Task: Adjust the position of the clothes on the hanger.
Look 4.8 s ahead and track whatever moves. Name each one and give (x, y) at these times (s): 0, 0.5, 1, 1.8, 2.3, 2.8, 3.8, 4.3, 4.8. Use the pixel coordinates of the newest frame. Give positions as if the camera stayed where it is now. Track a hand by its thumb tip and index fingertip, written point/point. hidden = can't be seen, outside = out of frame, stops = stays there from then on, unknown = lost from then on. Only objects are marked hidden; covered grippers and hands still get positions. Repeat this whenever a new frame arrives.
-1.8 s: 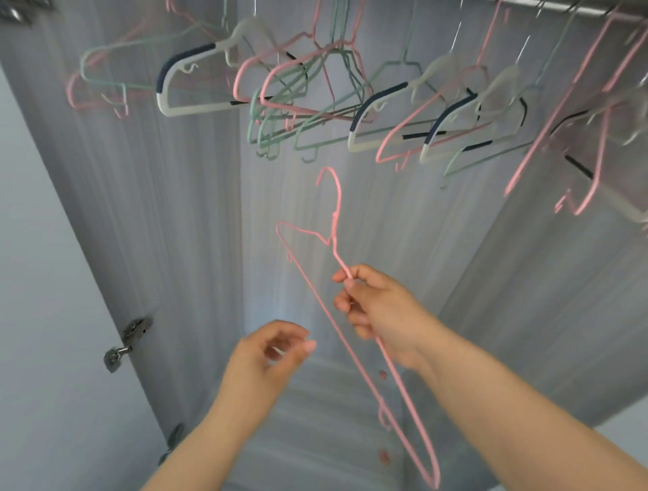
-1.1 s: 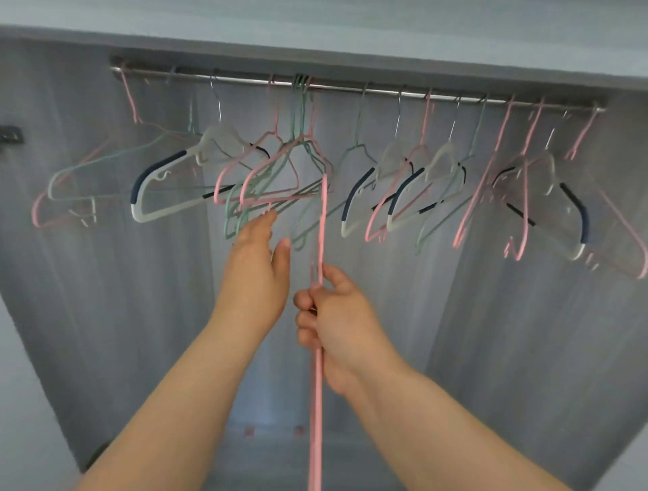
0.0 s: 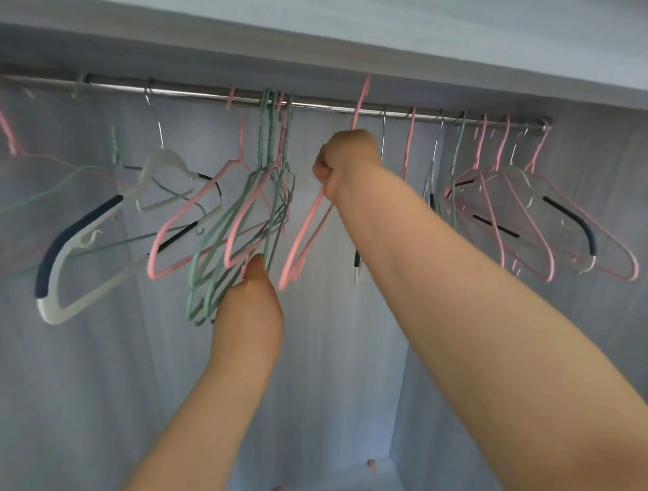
pink wire hanger: (322, 202) (339, 218) (369, 202) stops
green wire hanger: (278, 213) (288, 214) (298, 208) (353, 208) (362, 206) stops
pink wire hanger: (255, 213) (255, 213) (255, 213) (255, 213) (289, 213) (306, 188) (335, 359) (286, 421) (343, 426)
left hand: (250, 292)/(252, 263) (263, 272)/(255, 241) (305, 265)/(297, 227) (371, 289)/(349, 244) (300, 254)/(288, 225) (287, 199)/(292, 201) (228, 346)/(247, 312) outside (219, 468)/(196, 452)
right hand: (349, 173)/(328, 158) (338, 179)/(324, 183) (306, 257)/(302, 207) (330, 219)/(331, 181) (290, 218)/(284, 227) (292, 168)/(295, 182) (339, 342)/(341, 340) (346, 380)/(350, 397) (382, 417)/(366, 423)

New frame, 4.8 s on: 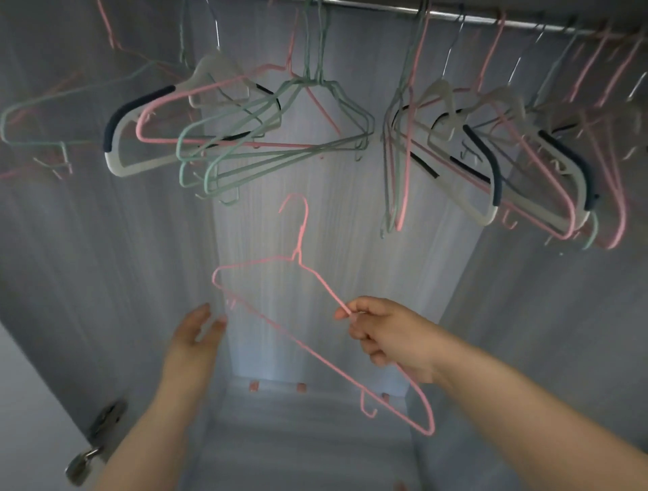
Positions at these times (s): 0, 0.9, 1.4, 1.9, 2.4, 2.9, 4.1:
pink wire hanger: (314, 314) (311, 148) (319, 119) (333, 127) (330, 113) stops
green wire hanger: (294, 137) (294, 137) (294, 137) (294, 137) (291, 123) (320, 124) (323, 109)
green wire hanger: (281, 132) (281, 132) (281, 132) (281, 132) (281, 132) (281, 132) (275, 113)
left hand: (223, 319)/(213, 305) (300, 240)/(320, 221) (319, 222)/(334, 198) (327, 216)/(329, 189) (268, 192)/(281, 161) (324, 198)/(325, 151) (236, 111)/(243, 113)
right hand: (355, 323)/(335, 319) (331, 160)/(318, 135) (342, 136)/(324, 114) (338, 139)/(332, 134) (275, 131)/(287, 128) (339, 151)/(322, 146) (264, 142)/(291, 91)

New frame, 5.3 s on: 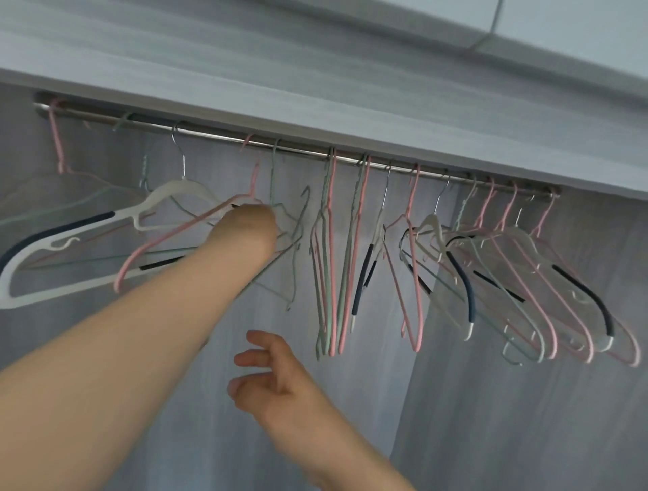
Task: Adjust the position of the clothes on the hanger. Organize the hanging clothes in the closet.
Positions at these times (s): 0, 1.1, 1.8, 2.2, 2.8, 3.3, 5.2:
green wire hanger: (268, 273) outside (258, 468) (259, 444) (281, 404) (263, 353) (274, 272)
green wire hanger: (278, 233) (278, 233) (278, 233) (242, 258) (251, 262) stops
left hand: (254, 234)/(253, 224) outside (270, 319)/(270, 292) (232, 296)/(234, 265) (277, 298)/(305, 280) (242, 311)/(249, 279) (203, 332)/(209, 318)
right hand: (234, 377)/(246, 329) (295, 472)/outside (272, 455)/(247, 461) (262, 488)/outside (280, 441)/(261, 442) (256, 341)/(246, 317) (261, 271)/(277, 232)

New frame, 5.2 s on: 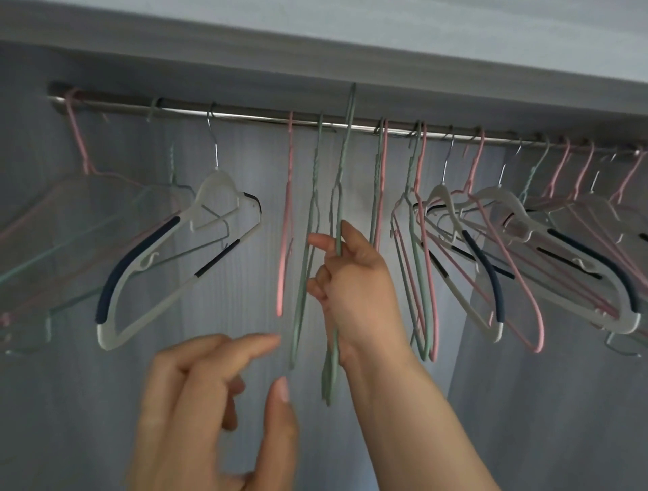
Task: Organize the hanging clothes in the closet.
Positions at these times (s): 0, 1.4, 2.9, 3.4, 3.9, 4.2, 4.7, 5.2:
pink wire hanger: (286, 228) (275, 258) outside outside (223, 385) (247, 279) (254, 252) (229, 251)
left hand: (292, 354)/(319, 345) (227, 240)/(237, 201) outside unknown
right hand: (325, 269)/(334, 221) (352, 354)/(352, 291) outside outside (231, 369)/(211, 331) (243, 294)/(251, 254) (247, 271)/(247, 233) (193, 300)/(212, 230)

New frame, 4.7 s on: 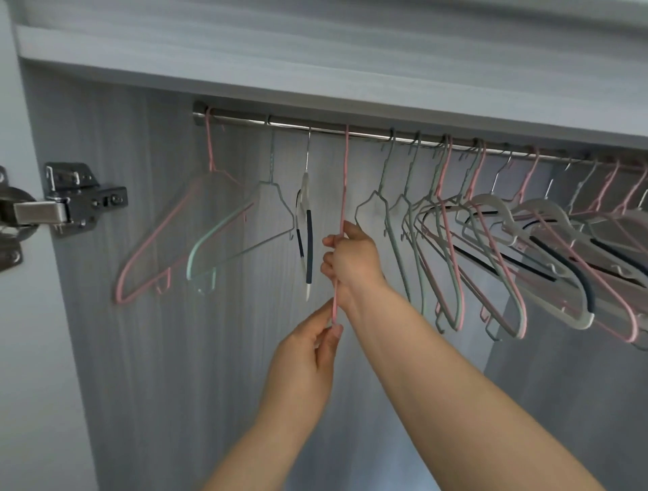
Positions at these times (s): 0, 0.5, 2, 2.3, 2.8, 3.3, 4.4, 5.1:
pink wire hanger: (340, 238) (320, 236) stops
green wire hanger: (246, 228) (246, 228) (244, 199) (242, 228) (246, 393) (331, 469) (176, 416) (213, 210)
left hand: (341, 323)/(351, 299) (315, 266)/(299, 227) (198, 182)/(206, 196) (207, 206)/(216, 215) (124, 420)/(153, 444) outside unknown
right hand: (336, 252)/(333, 224) (326, 262)/(339, 217) unknown

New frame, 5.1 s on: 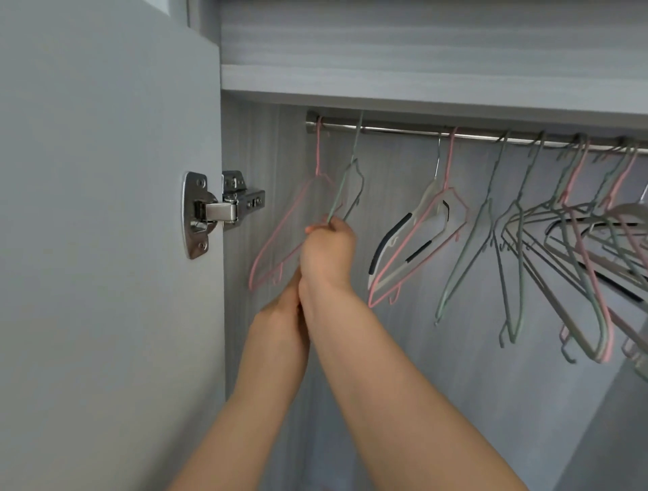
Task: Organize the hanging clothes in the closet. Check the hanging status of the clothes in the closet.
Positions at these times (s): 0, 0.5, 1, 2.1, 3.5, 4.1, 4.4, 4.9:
green wire hanger: (468, 253) (468, 253) (468, 253) (468, 253) (468, 253) (456, 249) (437, 246) (436, 246)
pink wire hanger: (420, 238) (420, 238) (432, 247) (396, 238) stops
white hanger with navy pads: (408, 233) (408, 233) (408, 235) (369, 229) (355, 228) stops
green wire hanger: (334, 213) (334, 228) (323, 235) stops
left hand: (303, 299)/(311, 282) (311, 322)/(323, 329) (385, 240)/(375, 217) (361, 253)/(377, 248) (370, 298)/(375, 263) (422, 313)/(427, 294) (407, 313)/(410, 290) (405, 315)/(406, 287)
right hand: (314, 237)/(309, 225) (309, 251)/(313, 246) (397, 322)/(396, 300) (369, 245)/(350, 236) (434, 225)/(452, 191) (434, 270)/(436, 241) (420, 272)/(417, 249) (493, 257)/(507, 252)

